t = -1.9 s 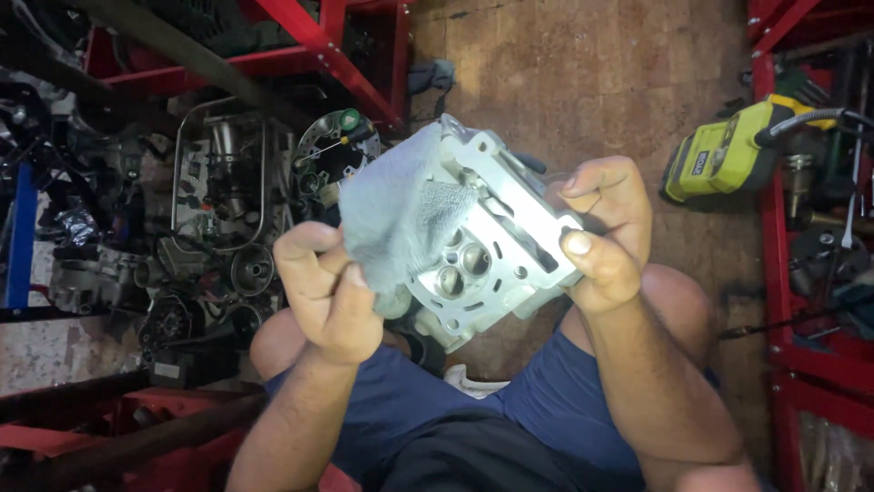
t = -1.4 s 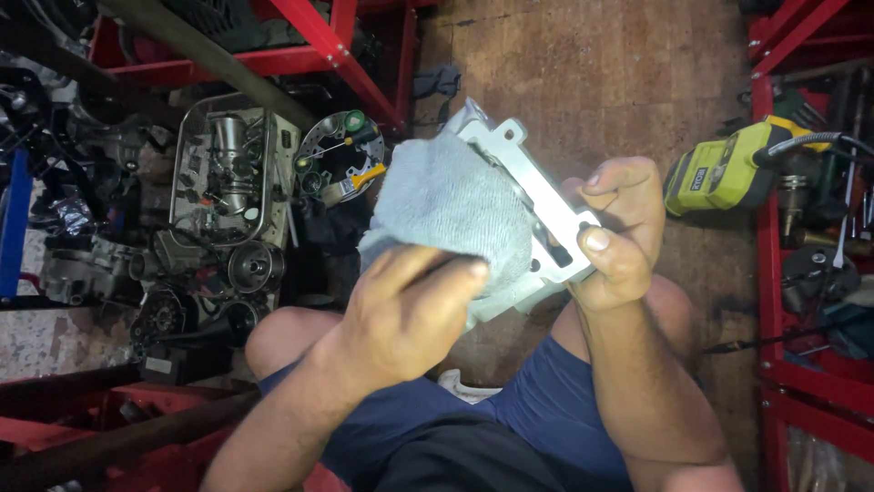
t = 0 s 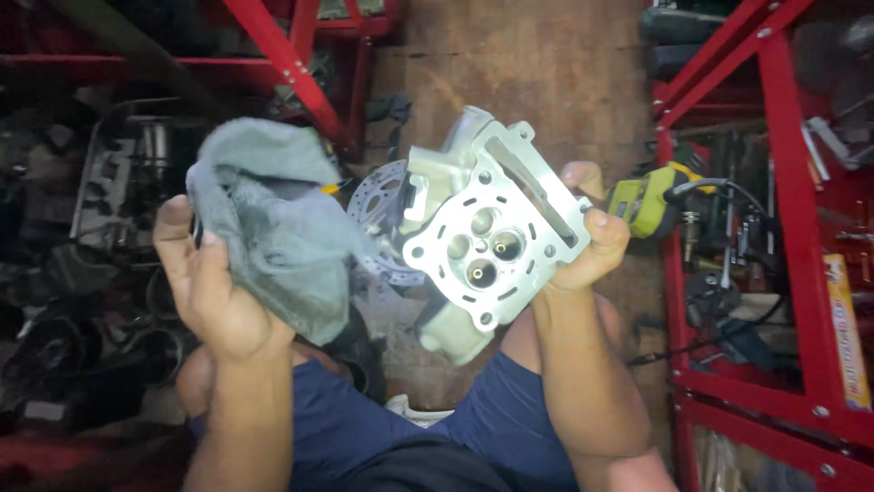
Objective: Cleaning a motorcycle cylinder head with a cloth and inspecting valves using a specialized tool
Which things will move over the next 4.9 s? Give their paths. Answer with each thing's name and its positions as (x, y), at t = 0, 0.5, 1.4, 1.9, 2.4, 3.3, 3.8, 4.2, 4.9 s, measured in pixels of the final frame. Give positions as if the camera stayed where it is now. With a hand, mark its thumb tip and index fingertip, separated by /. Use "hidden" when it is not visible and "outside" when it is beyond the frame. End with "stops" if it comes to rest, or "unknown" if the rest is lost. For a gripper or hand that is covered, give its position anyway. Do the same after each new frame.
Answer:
silver motorcycle cylinder head: (492, 232) (432, 237) (399, 231) (402, 234) (411, 251) (423, 229) (427, 218) (440, 195) (441, 203)
grey-blue cleaning cloth: (273, 225) hidden hidden hidden hidden hidden (371, 208) (386, 209) (380, 202)
left hand: (232, 231)/(198, 204) (347, 247)/(376, 197) (291, 252)/(357, 199) (316, 244)/(341, 214) (332, 253)/(335, 233) (324, 212)/(302, 193) (388, 251)/(387, 227) (422, 242)/(424, 227) (395, 263)/(387, 242)
right hand: (588, 220)/(564, 172) (523, 199)/(480, 164) (484, 184)/(439, 161) (481, 180)/(437, 159) (489, 188)/(445, 169) (504, 192)/(468, 156) (459, 221)/(462, 196) (466, 212)/(476, 193) (490, 202)/(486, 179)

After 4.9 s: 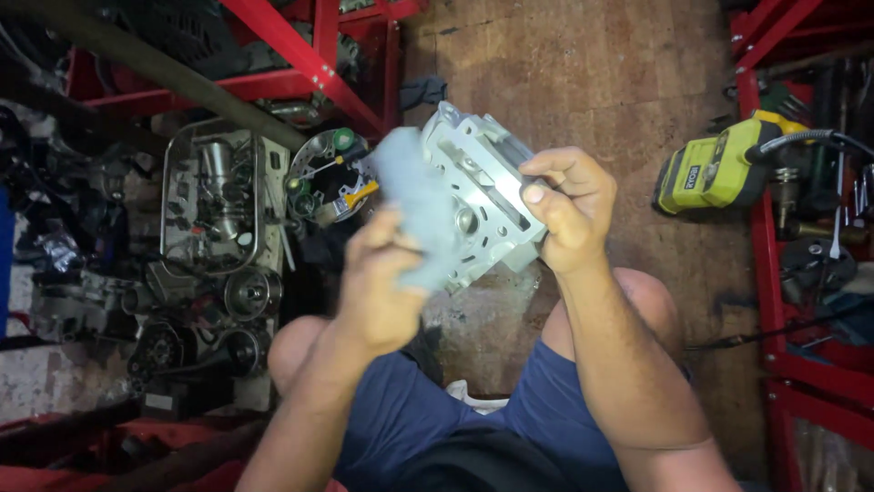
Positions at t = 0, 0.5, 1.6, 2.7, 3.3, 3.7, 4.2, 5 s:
silver motorcycle cylinder head: (478, 198) (483, 184) (451, 211) (450, 225) (450, 225) (456, 250) (460, 239) (452, 248)
grey-blue cleaning cloth: (412, 205) (443, 252) (421, 239) (473, 271) (526, 252) (488, 230) (477, 226) (484, 249)
left hand: (433, 266)/(424, 245) (421, 269)/(425, 243) (444, 255)/(445, 243) (471, 285)/(475, 283) (458, 268)/(429, 263) (466, 289)/(432, 260) (462, 268)/(440, 250) (462, 293)/(442, 273)
right hand: (530, 193)/(525, 167) (533, 190)/(541, 164) (486, 206)/(488, 201) (508, 216)/(512, 208) (519, 264)/(527, 247) (480, 246)/(487, 225) (470, 235)/(475, 220) (478, 263)/(476, 251)

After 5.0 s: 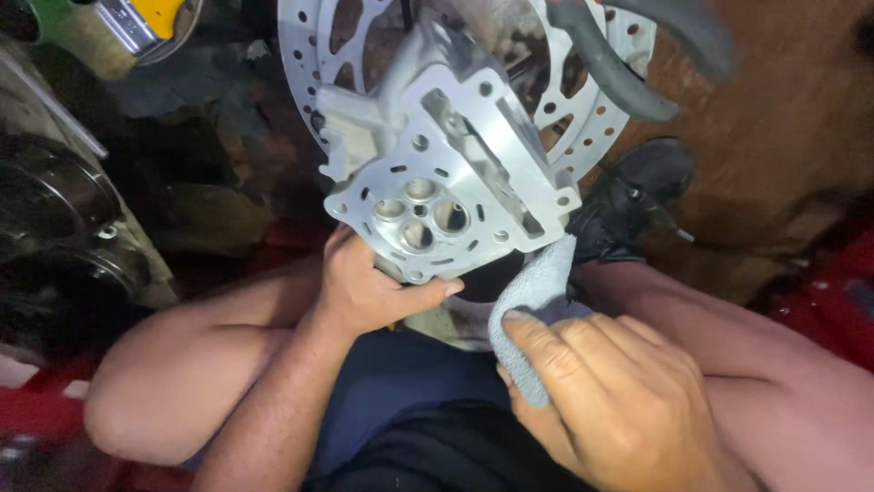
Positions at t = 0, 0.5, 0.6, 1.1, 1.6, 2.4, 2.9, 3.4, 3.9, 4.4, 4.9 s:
silver motorcycle cylinder head: (440, 171) (432, 163) (436, 155) (507, 266) (521, 341) (548, 342) (570, 376) (598, 385) (575, 387) (565, 387) (582, 390)
grey-blue cleaning cloth: (530, 312) (554, 320) (579, 314) (709, 323) outside outside outside outside outside outside outside
left hand: (455, 281)/(418, 229) (439, 272)/(408, 236) (439, 277)/(412, 241) (447, 378)/(420, 339) outside/(385, 443) (387, 471)/(396, 421) (390, 451)/(391, 417) (375, 475)/(374, 460) (379, 442)/(373, 424) (395, 409)/(390, 384) (402, 404)/(369, 380)
right hand: (514, 361)/(511, 321) (544, 380)/(541, 331) (561, 366)/(562, 323) (680, 330)/(653, 280) (596, 486)/(593, 414) outside/(633, 458) outside outside/(625, 396) outside outside outside

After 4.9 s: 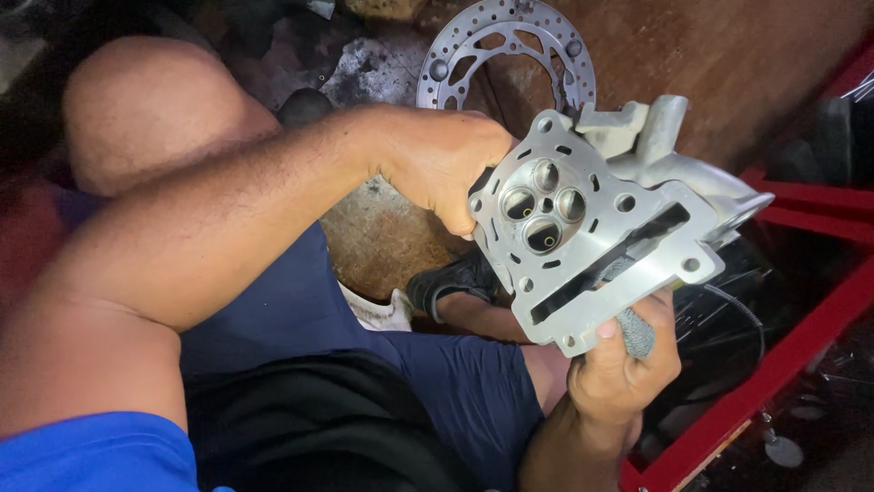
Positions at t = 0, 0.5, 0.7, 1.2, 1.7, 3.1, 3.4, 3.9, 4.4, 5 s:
silver motorcycle cylinder head: (608, 219) (617, 212) (620, 212) (626, 216) (527, 165) (521, 131) (504, 144) (492, 132) (495, 131) (486, 147)
grey-blue cleaning cloth: (635, 332) (652, 322) (661, 320) (607, 258) (570, 215) (488, 253) (528, 236) (527, 221) (521, 222) (511, 223)
left hand: (462, 232)/(460, 196) (463, 232)/(466, 199) (467, 235)/(470, 201) (485, 244)/(506, 207) (450, 183)/(473, 163) (486, 156)/(485, 162) (462, 179)/(475, 154) (455, 178)/(462, 152) (458, 182)/(464, 154) (469, 179)/(477, 165)
right hand: (606, 318)/(610, 291) (629, 305)/(623, 288) (634, 298)/(628, 278) (631, 254)/(625, 229) (560, 207)/(558, 199) (500, 235)/(494, 237) (538, 221)/(540, 216) (526, 217)/(532, 202) (521, 215)/(522, 200) (511, 214)/(515, 201)

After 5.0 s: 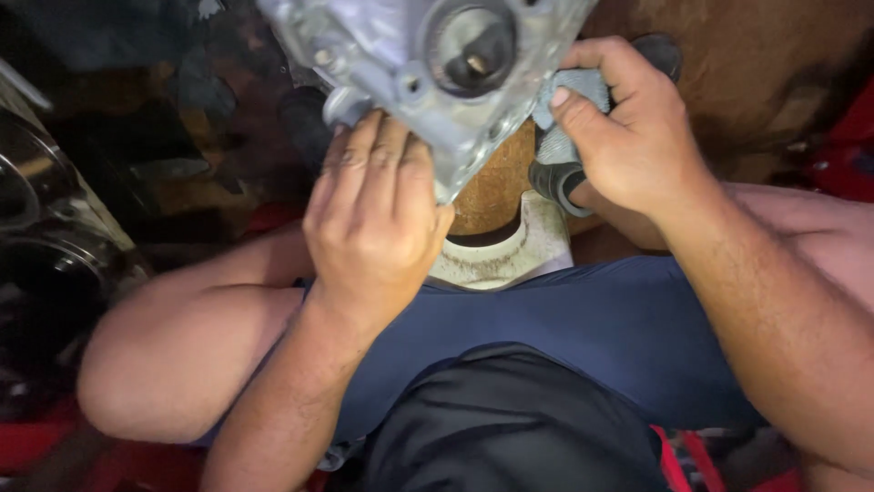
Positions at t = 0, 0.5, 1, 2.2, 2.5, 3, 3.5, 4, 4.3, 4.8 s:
silver motorcycle cylinder head: (430, 68) (457, 68) (456, 53) (433, 50) (456, 82) (470, 92) (471, 94) (476, 107) stops
grey-blue cleaning cloth: (571, 109) (574, 118) (576, 113) (571, 117) (605, 121) (610, 116) (629, 105) (634, 114) stops
left hand: (423, 174)/(418, 146) (424, 161)/(436, 154) (435, 177)/(432, 163) (418, 183)/(398, 145) (444, 208)/(415, 169) (449, 232)/(424, 158) (472, 236)/(438, 175) (484, 237)/(435, 199) (480, 236)/(437, 196) (483, 233)/(438, 188)
right hand: (562, 97)/(558, 66) (563, 96)/(561, 77) (562, 101)/(561, 81) (560, 110)/(563, 82) (587, 114)/(587, 95) (592, 106)/(593, 93) (609, 96)/(608, 86) (608, 110)/(615, 103) (605, 118)/(615, 111) (608, 118)/(614, 107)

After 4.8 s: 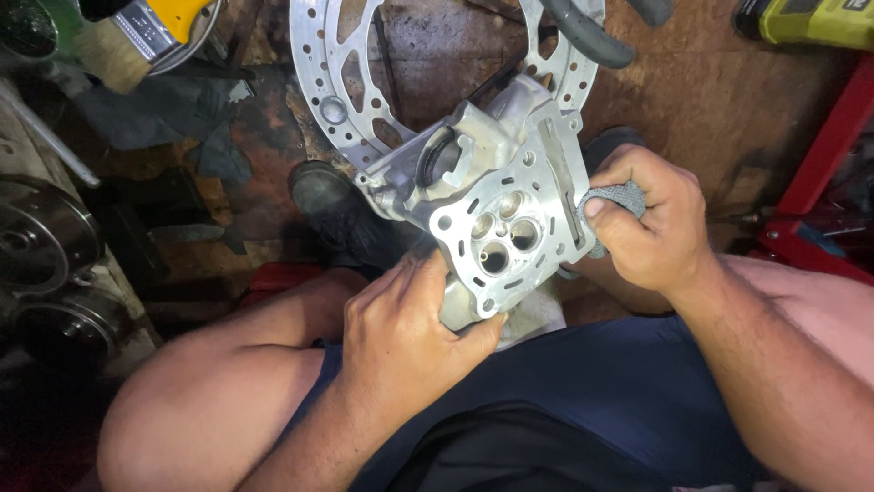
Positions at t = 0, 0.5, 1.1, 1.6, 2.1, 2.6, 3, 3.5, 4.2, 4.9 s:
silver motorcycle cylinder head: (485, 194) (480, 197) (461, 193) (457, 189) (467, 188) (431, 179) (425, 181) (444, 192) (469, 92) (393, 179)
grey-blue cleaning cloth: (612, 205) (600, 207) (597, 220) (561, 210) (603, 187) (569, 188) (556, 198) (556, 196) (557, 173) (583, 172)
left hand: (493, 301)/(456, 264) (471, 309)/(438, 261) (432, 305)/(395, 265) (445, 302)/(415, 255) (438, 299)/(388, 276) (416, 289)/(399, 226) (407, 287)/(394, 225) (415, 290)/(395, 242) (446, 196)/(419, 126) (388, 266)/(395, 263)
right hand: (591, 204)/(596, 195) (583, 203)/(588, 195) (577, 223)/(579, 200) (511, 269)/(486, 260) (627, 181)/(613, 162) (586, 206)/(576, 180) (572, 220)/(558, 194) (544, 197)/(533, 169) (551, 80)/(551, 53) (734, 126)/(687, 93)

